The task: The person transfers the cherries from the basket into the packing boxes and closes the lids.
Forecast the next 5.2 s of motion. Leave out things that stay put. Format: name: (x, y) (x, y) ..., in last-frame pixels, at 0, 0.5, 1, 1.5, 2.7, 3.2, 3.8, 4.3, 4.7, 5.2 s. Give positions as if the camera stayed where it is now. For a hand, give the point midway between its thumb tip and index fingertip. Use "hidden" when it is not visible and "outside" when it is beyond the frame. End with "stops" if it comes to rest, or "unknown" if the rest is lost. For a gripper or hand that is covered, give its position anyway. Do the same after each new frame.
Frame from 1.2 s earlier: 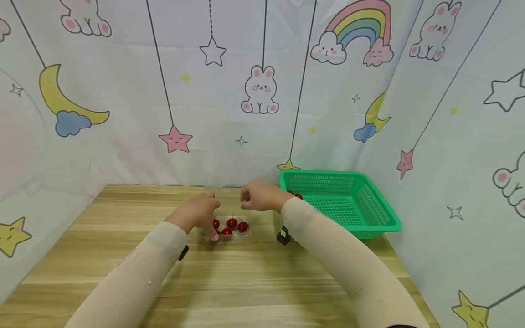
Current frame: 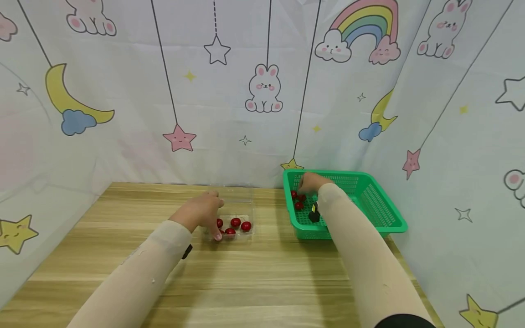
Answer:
red cherry: (301, 199) (302, 198) (303, 195) (299, 180) (242, 217) (241, 229) stops
right hand: (293, 193) (296, 198) (299, 193) (295, 177) (236, 220) (235, 220) (270, 184) (290, 187) (290, 200) (292, 205)

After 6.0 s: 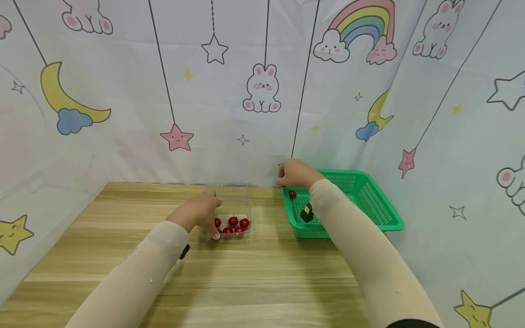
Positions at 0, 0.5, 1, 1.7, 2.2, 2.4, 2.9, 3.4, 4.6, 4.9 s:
red cherry: (277, 192) (246, 197) (228, 217) (224, 219) stops
right hand: (276, 183) (241, 202) (222, 219) (247, 194) (280, 180) (285, 182) (285, 193) (284, 198) (285, 175) (261, 182)

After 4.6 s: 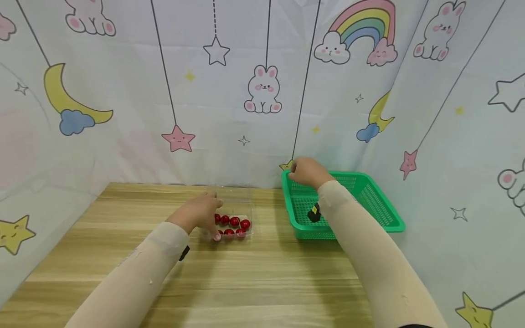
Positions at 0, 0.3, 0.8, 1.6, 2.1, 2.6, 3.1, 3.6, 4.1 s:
red cherry: hidden hidden (233, 214) (219, 224) stops
left hand: (220, 219) (220, 219) (220, 220) (219, 218) (206, 201) (201, 209) (203, 208) (202, 199) (200, 187)
right hand: (286, 176) (262, 183) (227, 216) (240, 197) (246, 200) (247, 204) (246, 202) (247, 197) (249, 196)

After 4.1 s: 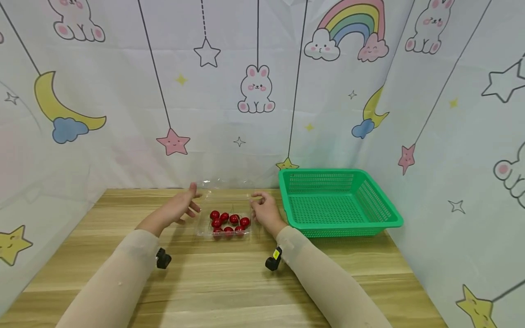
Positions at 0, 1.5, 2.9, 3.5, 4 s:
left hand: (196, 189) (197, 210) stops

